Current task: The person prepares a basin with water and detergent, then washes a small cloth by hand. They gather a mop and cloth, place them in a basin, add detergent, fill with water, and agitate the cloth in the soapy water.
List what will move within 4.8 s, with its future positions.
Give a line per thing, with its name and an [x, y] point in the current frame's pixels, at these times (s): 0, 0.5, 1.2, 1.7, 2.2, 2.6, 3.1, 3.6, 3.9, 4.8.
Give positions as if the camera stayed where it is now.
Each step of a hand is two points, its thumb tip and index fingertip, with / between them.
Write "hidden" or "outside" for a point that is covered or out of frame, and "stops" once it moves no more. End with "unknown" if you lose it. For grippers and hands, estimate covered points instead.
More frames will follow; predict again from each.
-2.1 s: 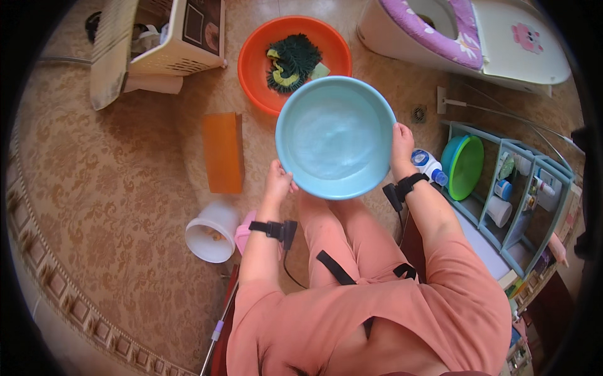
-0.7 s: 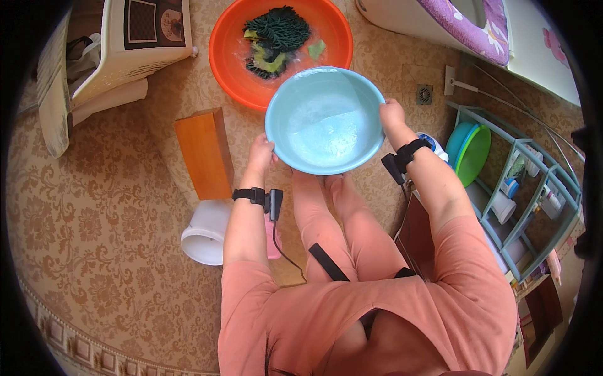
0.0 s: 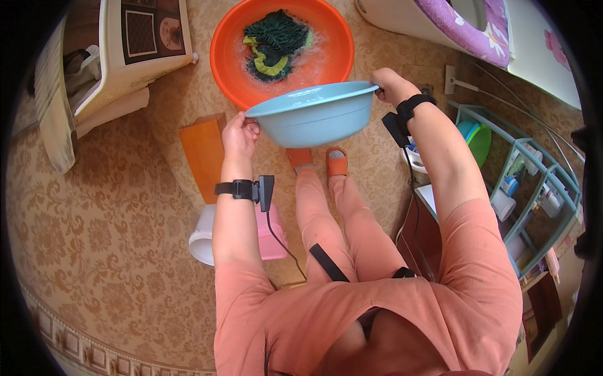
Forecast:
light blue plastic basin: [312, 113] [295, 107] [391, 169] [472, 239] [469, 319] [465, 294] [464, 294] [464, 294] [464, 294] hidden
left hand: [241, 112]/[251, 112] [239, 149]/[244, 143] [278, 208]/[278, 200] [302, 215]/[299, 204] [376, 210]/[370, 200] [404, 229]/[398, 222] [394, 241]/[383, 233] [404, 244]/[394, 236] [407, 244]/[398, 236] [254, 252]/[254, 243]
right hand: [374, 81]/[373, 82] [355, 106]/[355, 106] [411, 209]/[409, 203] [458, 283]/[460, 274] [442, 336]/[442, 334] [444, 309]/[442, 306] [478, 305]/[485, 308] [488, 308]/[487, 310] [488, 300]/[486, 296] [511, 222]/[506, 217]

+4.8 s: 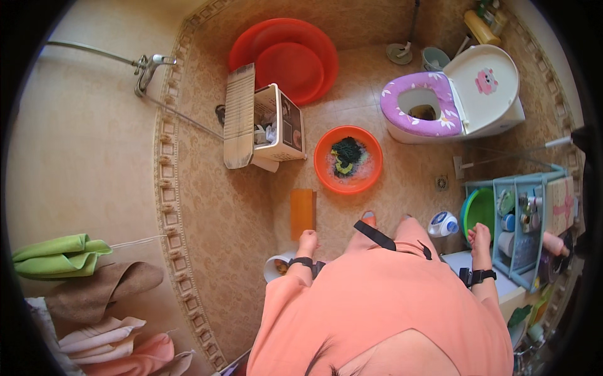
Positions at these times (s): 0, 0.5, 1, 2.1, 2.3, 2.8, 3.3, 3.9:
left hand: [314, 232]/[315, 231] [326, 225]/[326, 226] [292, 207]/[293, 208] [287, 196]/[286, 198] stops
right hand: [478, 222]/[477, 223] [472, 194]/[471, 198] [445, 181]/[446, 186] [424, 202]/[423, 206] [424, 204]/[423, 209] [422, 201]/[421, 205] [421, 203]/[421, 207] [417, 209]/[416, 214]

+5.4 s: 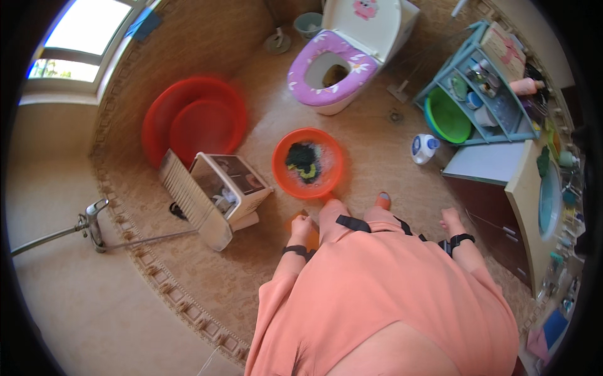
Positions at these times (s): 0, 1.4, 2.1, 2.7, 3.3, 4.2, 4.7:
left hand: [309, 217]/[309, 220] [347, 164]/[343, 166] [380, 168]/[379, 172] [425, 165]/[421, 169] [423, 179]/[421, 184] [430, 174]/[427, 178] [431, 174]/[427, 178]
right hand: [443, 209]/[442, 212] [506, 183]/[503, 182] [547, 179]/[544, 178] [573, 205]/[571, 205] [578, 190]/[578, 193] [575, 187]/[578, 192] [575, 186]/[579, 191]

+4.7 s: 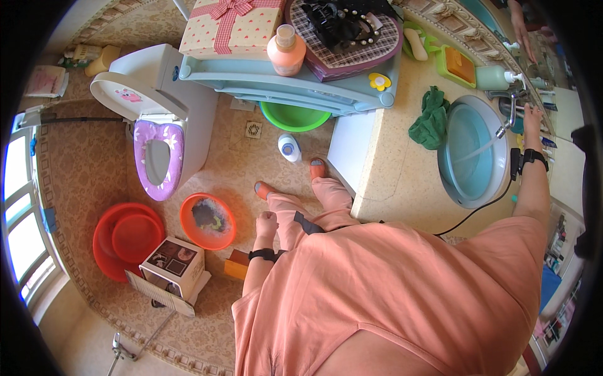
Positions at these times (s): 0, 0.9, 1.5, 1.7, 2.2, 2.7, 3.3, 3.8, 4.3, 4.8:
light blue plastic basin: [469, 151] [469, 151] [469, 151] [469, 151] [469, 151] [469, 151] [469, 151] [467, 153] [466, 155] [478, 166]
left hand: [274, 213]/[274, 216] [273, 213]/[274, 216] [274, 210]/[274, 213] [274, 210]/[274, 212] [274, 211]/[274, 214] [275, 211]/[274, 213] [275, 207]/[275, 210] [271, 201]/[271, 204] [267, 198]/[267, 202] [267, 198]/[267, 201]
right hand: [526, 101]/[536, 104] [525, 101]/[533, 102] [525, 100]/[535, 102] [525, 100]/[534, 100] [525, 100]/[534, 100] [525, 100]/[534, 99] [504, 150]/[507, 153] [468, 187]/[465, 188] [465, 192]/[463, 190] [471, 204]/[474, 205]

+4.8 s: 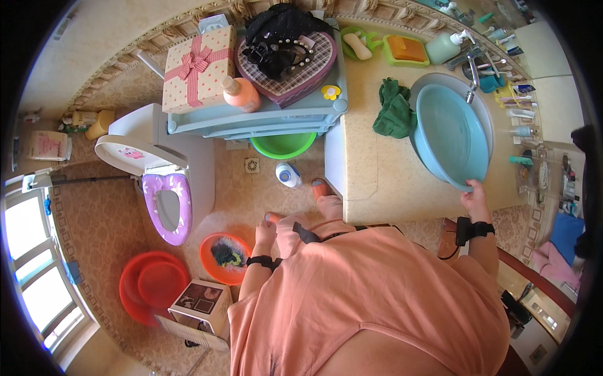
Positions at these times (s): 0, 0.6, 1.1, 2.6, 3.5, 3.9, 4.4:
light blue plastic basin: [451, 137] [447, 164] [339, 213] [238, 238] [224, 253] [241, 215] [280, 140]
left hand: [272, 223]/[272, 226] [280, 228]/[281, 230] [281, 268]/[282, 267] [329, 271]/[320, 270] [330, 275]/[320, 275] [327, 285]/[315, 282] [317, 291]/[303, 285]
right hand: [467, 179]/[470, 179] [468, 211]/[465, 200] [397, 243]/[391, 222] [236, 241]/[235, 236] [220, 253]/[210, 251] [255, 220]/[254, 213] [291, 153]/[294, 154]

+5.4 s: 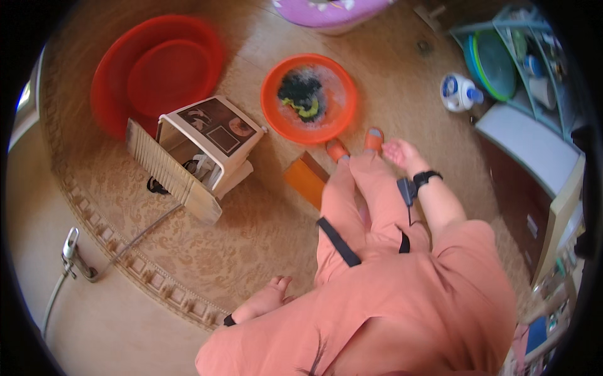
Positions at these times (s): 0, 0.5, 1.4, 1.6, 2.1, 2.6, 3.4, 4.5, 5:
orange plastic basin: [309, 98] [309, 98] [307, 98] [310, 97] [316, 96] [326, 99] stops
dark green mop head with lime trim: [301, 94] [301, 94] [301, 94] [302, 94] [309, 93] [324, 96] [321, 95] [312, 104] [320, 107]
left hand: [295, 296]/[291, 278] [279, 204]/[294, 189] [313, 112]/[312, 111] [315, 109]/[314, 106] [300, 122]/[299, 117] [315, 130]/[316, 124] [316, 115]/[315, 108] [305, 101]/[314, 105] [305, 106]/[308, 110]
right hand: [395, 137]/[390, 139] [406, 139]/[401, 139] [334, 138]/[332, 132] [339, 135]/[338, 131] [351, 128]/[351, 120] [351, 131]/[355, 122] [314, 113]/[316, 108] [311, 108]/[311, 109] [337, 113]/[340, 113]

